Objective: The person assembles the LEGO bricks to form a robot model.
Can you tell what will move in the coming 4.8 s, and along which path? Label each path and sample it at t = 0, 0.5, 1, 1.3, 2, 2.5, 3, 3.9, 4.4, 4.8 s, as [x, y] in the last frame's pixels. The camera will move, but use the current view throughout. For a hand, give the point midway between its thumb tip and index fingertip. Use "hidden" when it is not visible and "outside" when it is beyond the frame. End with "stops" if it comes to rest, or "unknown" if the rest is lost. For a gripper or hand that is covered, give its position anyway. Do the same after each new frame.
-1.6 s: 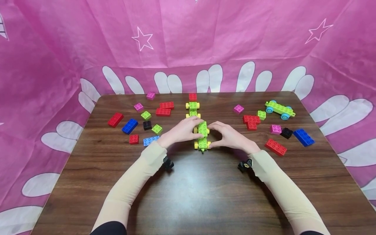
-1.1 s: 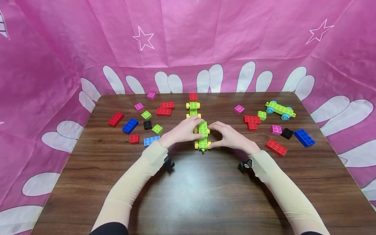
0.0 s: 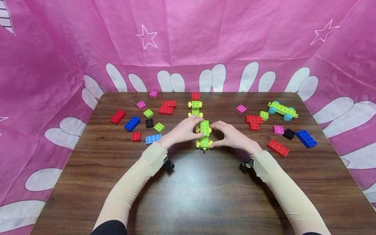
small square red brick: [136, 136] [136, 136] [136, 136] [136, 136] [137, 137] [137, 137] [138, 135] [159, 124] [186, 124] [195, 122]
left hand: [208, 127] [209, 128] [208, 128] [208, 128] [174, 127] [143, 135] [141, 138] [163, 124] [190, 124] [199, 123]

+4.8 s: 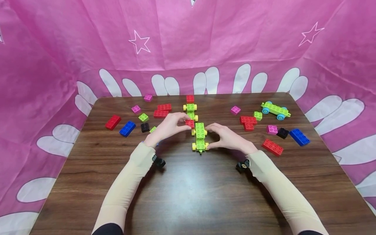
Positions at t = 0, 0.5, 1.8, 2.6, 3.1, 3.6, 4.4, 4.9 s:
small square red brick: [190, 124] [195, 123] [200, 123] stops
left hand: [194, 125] [200, 124] [205, 123] stops

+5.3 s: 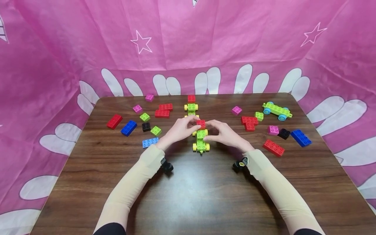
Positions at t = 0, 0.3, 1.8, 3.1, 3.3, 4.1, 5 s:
left hand: [204, 124] [204, 125] [204, 126] [202, 126] [202, 125] [201, 126] [200, 148]

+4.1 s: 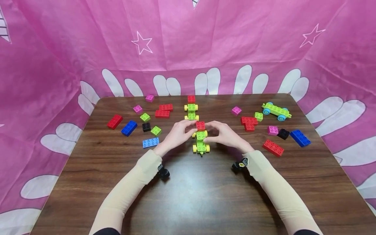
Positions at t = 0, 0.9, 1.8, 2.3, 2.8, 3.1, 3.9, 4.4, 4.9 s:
green wheeled base with yellow wheels: [201, 141] [202, 141] [205, 137] [208, 133] [213, 128] [214, 124] [214, 119] stops
small square red brick: [200, 126] [201, 126] [207, 122] [209, 118] [214, 113] [214, 109] [214, 104] stops
long red brick: [273, 148] [273, 148] [273, 148] [273, 148] [273, 148] [273, 148] [271, 147] [259, 142] [257, 142]
left hand: [201, 126] [200, 148] [202, 143] [206, 139] [209, 134] [211, 129] [209, 125] [182, 135] [154, 143]
right hand: [207, 134] [211, 138] [216, 134] [219, 133] [244, 133] [264, 138] [271, 145] [259, 143] [262, 144]

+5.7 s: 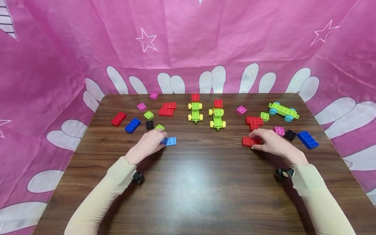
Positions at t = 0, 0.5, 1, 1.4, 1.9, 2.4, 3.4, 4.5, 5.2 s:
light blue flat brick: [169, 141] [190, 142] [195, 141] [204, 140] [210, 140] [209, 140] [207, 139] [207, 139] [205, 142]
long red brick: [251, 142] [241, 140] [237, 139] [233, 140] [227, 139] [224, 138] [218, 138] stops
left hand: [169, 143] [189, 144] [193, 143] [202, 140] [207, 142] stops
right hand: [255, 143] [244, 142] [240, 141] [235, 142] [229, 141] [226, 141] [220, 140] [219, 140] [224, 141]

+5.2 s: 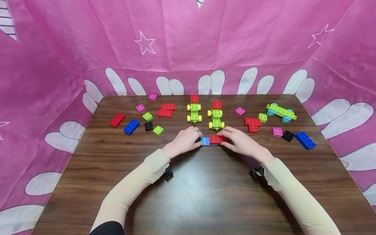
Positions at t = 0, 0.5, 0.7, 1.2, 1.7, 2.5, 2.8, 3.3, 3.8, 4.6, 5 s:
long red brick: [165, 114] [166, 113] [167, 113] [176, 125] [182, 132] [192, 138] [196, 139] [198, 140] stops
left hand: [206, 142] [179, 119] [178, 120] [181, 125] [187, 132] [196, 138] [200, 140] [202, 141] [204, 141] stops

